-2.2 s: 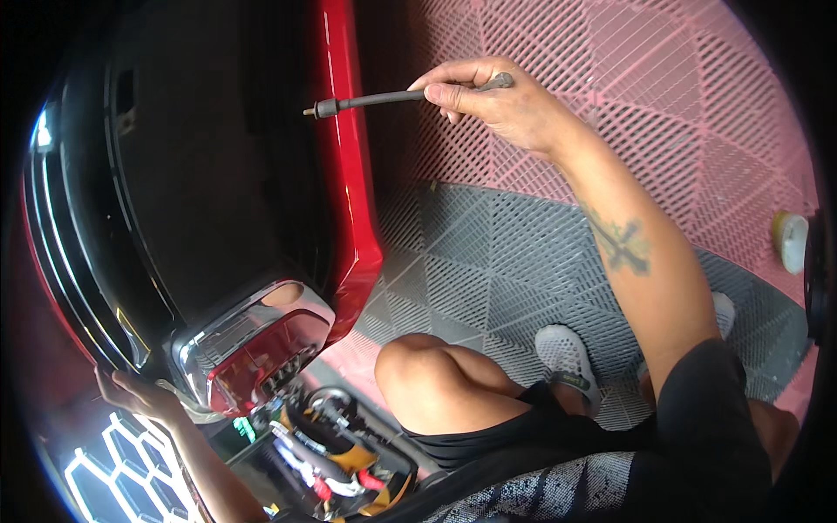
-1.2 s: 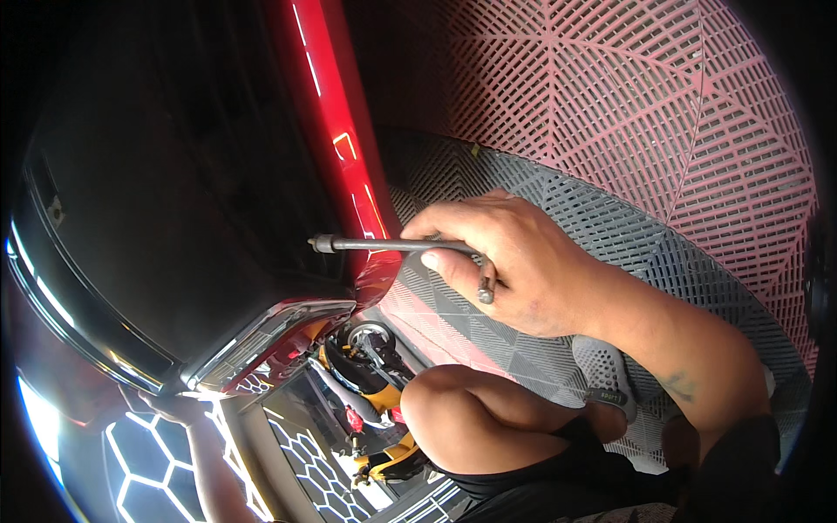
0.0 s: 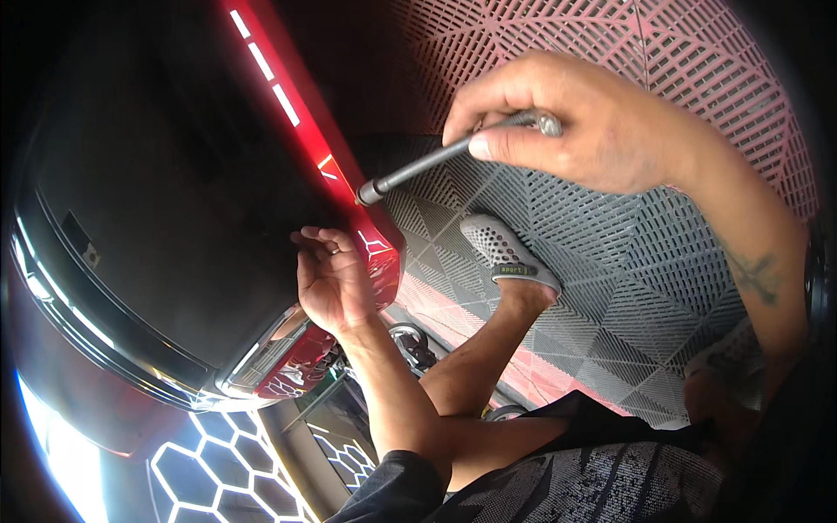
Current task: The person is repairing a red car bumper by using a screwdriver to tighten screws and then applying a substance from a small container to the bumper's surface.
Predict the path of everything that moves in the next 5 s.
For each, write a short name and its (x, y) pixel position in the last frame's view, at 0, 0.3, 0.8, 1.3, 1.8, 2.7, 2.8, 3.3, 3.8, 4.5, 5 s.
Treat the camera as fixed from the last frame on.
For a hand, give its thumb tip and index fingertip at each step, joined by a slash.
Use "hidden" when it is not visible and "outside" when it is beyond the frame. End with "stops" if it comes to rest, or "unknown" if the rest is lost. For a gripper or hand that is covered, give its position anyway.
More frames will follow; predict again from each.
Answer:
metal T-handle socket wrench: (455, 149) (441, 166) (301, 218) (283, 277) (253, 253) (309, 182) (313, 193) (315, 193) (320, 170) (307, 178) (297, 182)
left hand: (296, 253)/(291, 236) (297, 247)/(285, 229) (313, 246)/(307, 222) (330, 265)/(330, 243) (307, 255)/(305, 227) (286, 185)/(287, 170) (289, 188)/(290, 174) (294, 182)/(296, 167) (296, 177)/(297, 157) (290, 173)/(293, 164) (282, 190)/(282, 175)
right hand: (485, 149)/(471, 141) (469, 167)/(459, 159) (323, 230)/(319, 217) (302, 245)/(304, 237) (291, 233)/(293, 231) (331, 223)/(285, 214) (316, 226)/(300, 207) (300, 240)/(303, 205) (280, 167)/(331, 206) (274, 204)/(297, 172) (269, 173)/(306, 206)

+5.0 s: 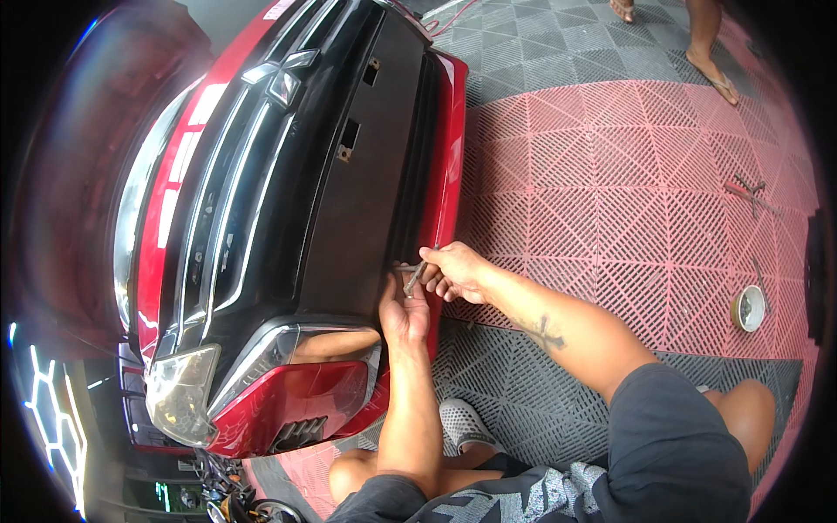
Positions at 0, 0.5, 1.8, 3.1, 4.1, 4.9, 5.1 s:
metal T-handle socket wrench: (415, 272) (417, 281) (420, 279) (398, 314) (397, 285) (407, 281) (406, 283)
left hand: (387, 275)/(392, 267) (388, 277)/(391, 270) (382, 272)/(390, 271) (377, 296)/(389, 288) (374, 276)/(385, 272) (385, 269)/(400, 268) (377, 272)/(389, 266)
right hand: (421, 251)/(425, 282) (419, 279)/(434, 277) (429, 285)/(432, 247) (438, 294)/(436, 290) (418, 281)/(432, 276) (410, 269)/(411, 299) (412, 289)/(427, 273)

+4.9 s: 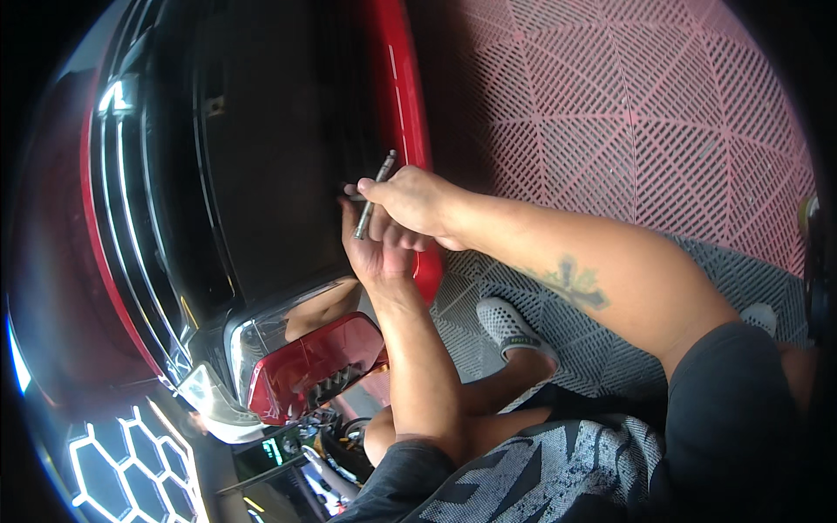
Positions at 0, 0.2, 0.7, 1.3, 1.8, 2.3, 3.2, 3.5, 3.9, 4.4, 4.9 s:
metal T-handle socket wrench: (370, 199) (370, 201) (368, 189) (391, 198) (455, 215) (385, 198) (378, 204) (375, 188) (404, 176) (388, 169) (388, 176)
left hand: (343, 190)/(357, 185) (340, 195)/(348, 184) (347, 187)/(348, 174) (358, 201)/(361, 189) (413, 204)/(422, 187) (348, 197)/(354, 184) (350, 199)/(356, 190) (362, 189)/(364, 180) (379, 172)/(388, 160) (373, 167)/(383, 155) (366, 179)/(373, 166)
right hand: (363, 186)/(379, 224) (371, 214)/(388, 183) (367, 200)/(388, 172) (484, 133)/(497, 159) (614, 121)/(612, 113) (444, 191)/(421, 164) (395, 190)/(416, 185) (373, 196)/(400, 187) (390, 186)/(410, 160) (361, 183)/(396, 163) (379, 186)/(411, 177)

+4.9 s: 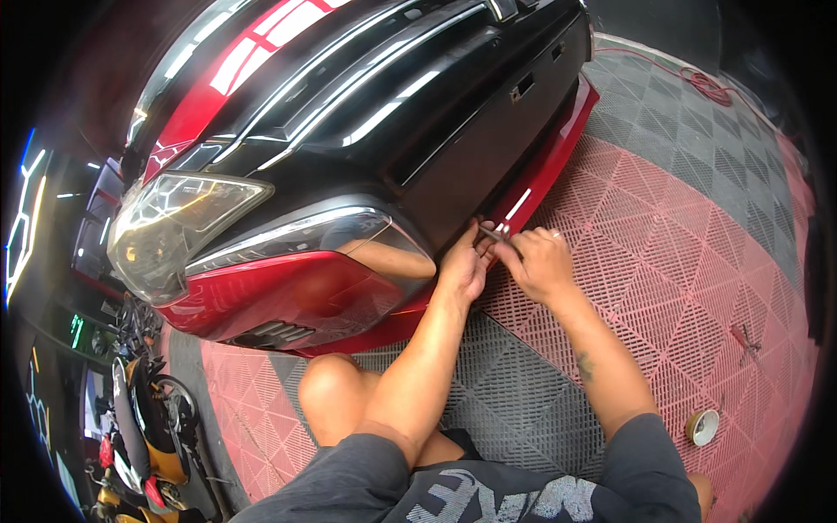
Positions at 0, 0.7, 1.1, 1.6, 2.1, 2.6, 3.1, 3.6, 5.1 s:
right hand: (504, 238)/(513, 250) (512, 223)/(504, 251) (513, 221)/(502, 256) (512, 224)/(509, 253) (502, 227)/(512, 247) (509, 225)/(522, 244) (505, 233)/(521, 241) (500, 239)/(518, 236) (523, 225)/(534, 205)

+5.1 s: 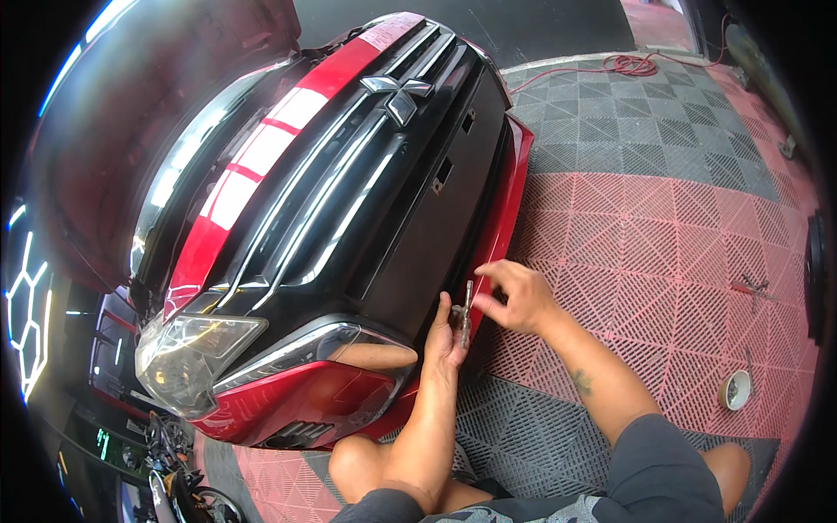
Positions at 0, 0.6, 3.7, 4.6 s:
metal T-handle socket wrench: (466, 312) (470, 313) (546, 441) (469, 436)
left hand: (445, 294)/(454, 310) (443, 295)/(450, 292) (541, 427)/(541, 429) (458, 450)/(485, 443)
right hand: (479, 293)/(486, 272) (469, 302)/(474, 317) (616, 300)/(621, 285) (417, 336)/(408, 331)

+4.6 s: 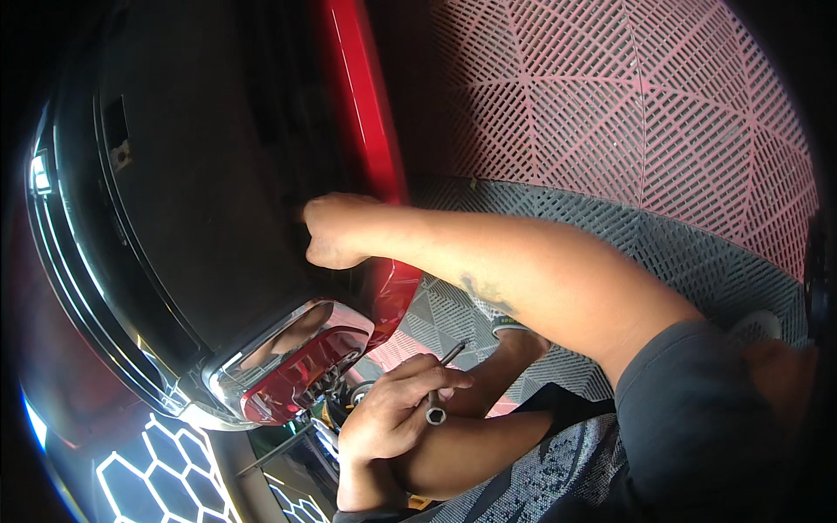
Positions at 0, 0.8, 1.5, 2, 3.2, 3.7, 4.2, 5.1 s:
metal T-handle socket wrench: (441, 375) (431, 358) (406, 346) (360, 260) (317, 246) (314, 197) (340, 223) (326, 213)
left hand: (432, 401)/(466, 379) (449, 365)/(456, 356) (424, 343)/(434, 338) (340, 248)/(362, 231) (315, 222)/(338, 194) (310, 221)/(338, 193) (306, 202)/(313, 179) (298, 199)/(300, 178)
right hand: (326, 246)/(322, 234) (295, 230)/(290, 246) (349, 223)/(335, 215) (398, 282)/(387, 262) (355, 239)/(344, 223) (312, 221)/(330, 207) (357, 221)/(348, 192) (326, 243)/(344, 190)

